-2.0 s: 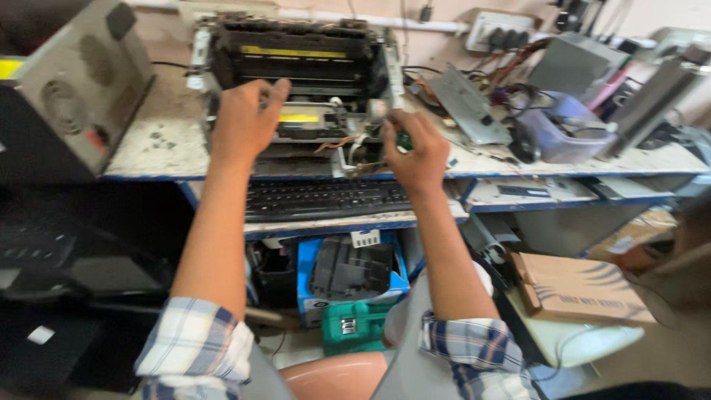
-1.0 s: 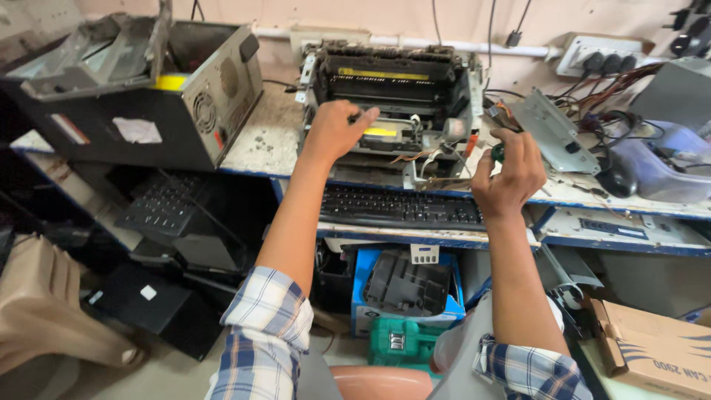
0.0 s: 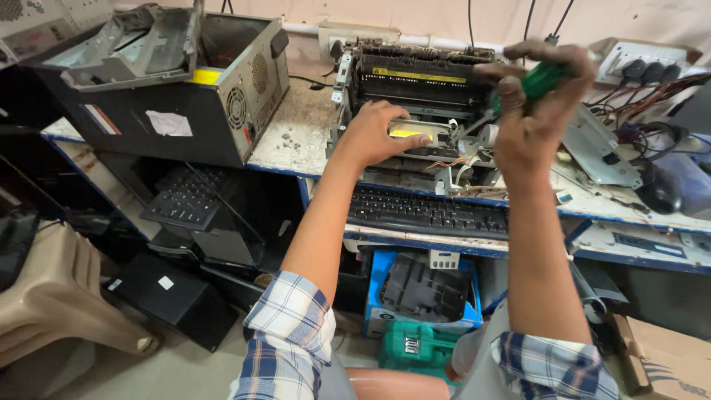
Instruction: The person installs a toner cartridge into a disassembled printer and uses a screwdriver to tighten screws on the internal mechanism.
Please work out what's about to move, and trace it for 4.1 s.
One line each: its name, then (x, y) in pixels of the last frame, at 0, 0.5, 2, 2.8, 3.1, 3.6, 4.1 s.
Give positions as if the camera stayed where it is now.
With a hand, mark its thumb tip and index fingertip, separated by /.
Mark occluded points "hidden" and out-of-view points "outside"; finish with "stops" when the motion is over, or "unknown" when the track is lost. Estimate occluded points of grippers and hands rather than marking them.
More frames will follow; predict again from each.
green-handled screwdriver: (511, 98) (485, 119) (535, 128) (589, 154) (582, 156) (571, 114) (542, 87)
left hand: (425, 144)/(404, 118) (422, 136)/(403, 115) (364, 133)/(366, 126) (462, 152)/(475, 145) (463, 151)/(476, 143) (460, 185)/(483, 162) (462, 169)/(483, 130)
right hand: (507, 77)/(542, 59) (468, 128)/(489, 90) (562, 108)/(583, 105) (631, 144)/(650, 142) (626, 144)/(643, 143) (583, 94)/(618, 67) (539, 89)/(564, 53)

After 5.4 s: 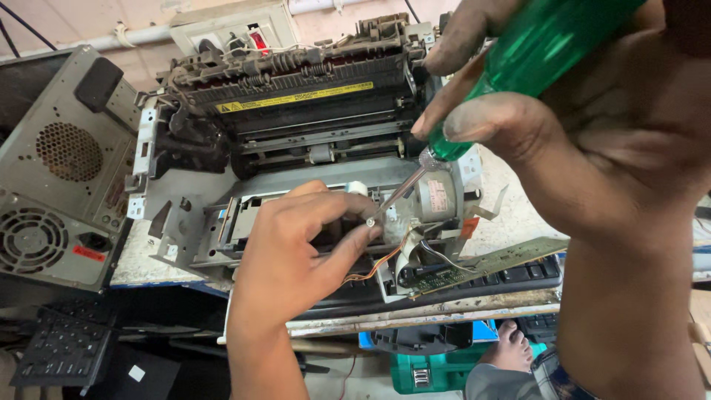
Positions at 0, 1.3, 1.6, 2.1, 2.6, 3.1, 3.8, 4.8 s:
green-handled screwdriver: (472, 117) (424, 165) (425, 164) (422, 177) (363, 152) (386, 89) (352, 99) (364, 117)
small silver screw: (370, 222) (366, 224) (367, 224) (368, 225) (365, 222) (353, 210) (353, 218) hidden
left hand: (369, 233)/(371, 215) (366, 237)/(363, 218) (367, 236)/(365, 216) (368, 237)/(366, 218) (367, 234)/(362, 212) (338, 231)/(329, 213) (339, 239)/(336, 217) (319, 174)/(310, 185)
right hand: (451, 117)/outside (408, 173)/(480, 39) (411, 174)/(478, 53) (402, 193)/(451, 67) (362, 185)/(358, 5) (401, 90)/(424, 12) (346, 96)/(351, 22) (376, 82)/(374, 44)

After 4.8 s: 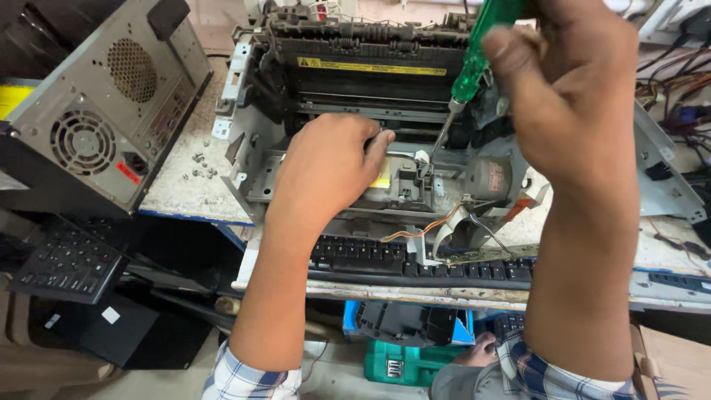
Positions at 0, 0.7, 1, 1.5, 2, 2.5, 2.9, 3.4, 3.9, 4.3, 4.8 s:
right hand: (491, 53)/(501, 21) (474, 35)/outside (474, 33)/outside (469, 35)/outside (457, 49)/outside (466, 40)/outside (476, 42)/outside (479, 41)/outside (473, 44)/outside (471, 52)/outside (472, 38)/outside

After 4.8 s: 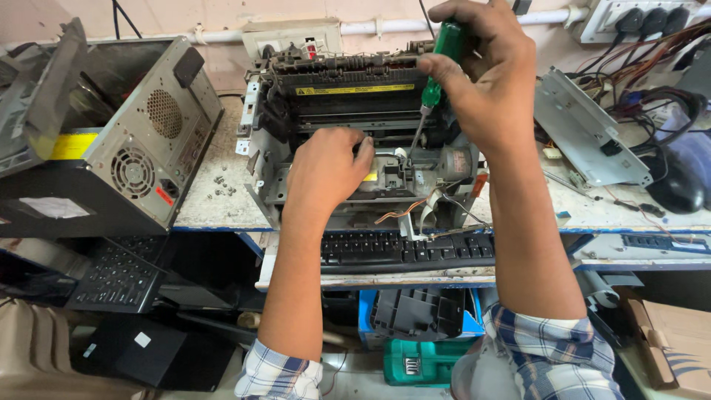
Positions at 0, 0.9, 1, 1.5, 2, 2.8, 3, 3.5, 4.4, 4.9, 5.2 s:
green-handled screwdriver: (431, 93) (428, 92) (426, 94) (426, 81) (405, 94) (350, 109) (338, 118) (331, 123) (314, 120) stops
left hand: (370, 142)/(364, 144) (375, 136)/(357, 149) (380, 136)/(360, 148) (212, 200)/(212, 200) (227, 195)/(224, 191) (297, 196)/(293, 181) (306, 195)/(301, 174) (308, 193)/(296, 170) (312, 192)/(303, 180) stops
right hand: (419, 61)/(431, 16) (433, 62)/(448, 46) (433, 71)/(434, 28) (439, 48)/(427, 30) (427, 72)/(426, 36) (365, 84)/(410, 5) (351, 96)/(389, 24) (343, 96)/(368, 32) (308, 96)/(327, 39) (319, 99)/(336, 38) (321, 97)/(341, 34)

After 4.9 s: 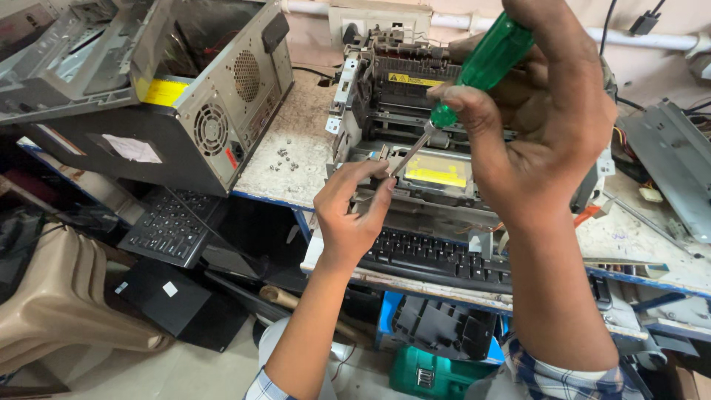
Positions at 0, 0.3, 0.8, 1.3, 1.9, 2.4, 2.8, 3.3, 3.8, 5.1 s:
green-handled screwdriver: (450, 108) (451, 107) (460, 95) (457, 89) (438, 99) (425, 102) (410, 105) (404, 100) (427, 78) (460, 64)
small silver screw: (391, 176) (391, 174) (386, 171) (383, 170) (399, 178) (400, 180) (393, 166) (384, 150) (376, 135) (380, 153)
left hand: (390, 179)/(382, 164) (387, 179)/(380, 166) (385, 176)/(376, 163) (381, 173)/(371, 156) (371, 170)/(375, 155) (373, 183)/(381, 164) (371, 154)/(380, 139) (361, 150)/(366, 132) (360, 152)/(368, 138) (378, 160)/(370, 149)
right hand: (460, 84)/(524, 18) (460, 83)/(528, 14) (489, 85)/(545, 19) (484, 82)/(541, 15) (437, 76)/(477, 12) (424, 102)/(446, 14) (395, 101)/(418, 16) (399, 88)/(397, 17) (431, 52)/(452, 22) (473, 18)/outside

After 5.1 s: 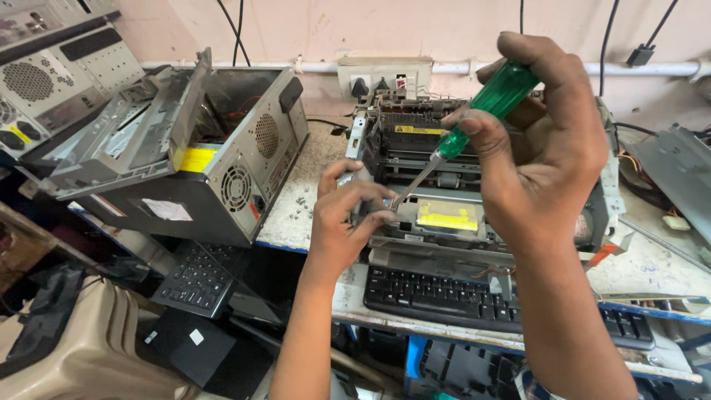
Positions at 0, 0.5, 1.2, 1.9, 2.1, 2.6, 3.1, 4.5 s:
green-handled screwdriver: (455, 141) (458, 145) (439, 159) (425, 173) (420, 180) (423, 148) (419, 148) (416, 160)
small silver screw: (392, 208) (388, 206) (389, 211) (389, 213) (389, 211) (392, 216) (401, 229) (404, 236)
left hand: (391, 215)/(383, 205) (398, 219)/(387, 207) (406, 228)/(384, 207) (403, 221)/(387, 207) (400, 218)/(389, 207) (398, 218)/(390, 197) (368, 208)/(391, 194) (371, 201)/(386, 197)
right hand: (462, 106)/(508, 53) (466, 117)/(517, 55) (438, 138)/(471, 88) (428, 164)/(440, 114) (425, 182)/(429, 136) (401, 147)/(457, 62) (404, 150)/(431, 80) (404, 162)/(406, 86)

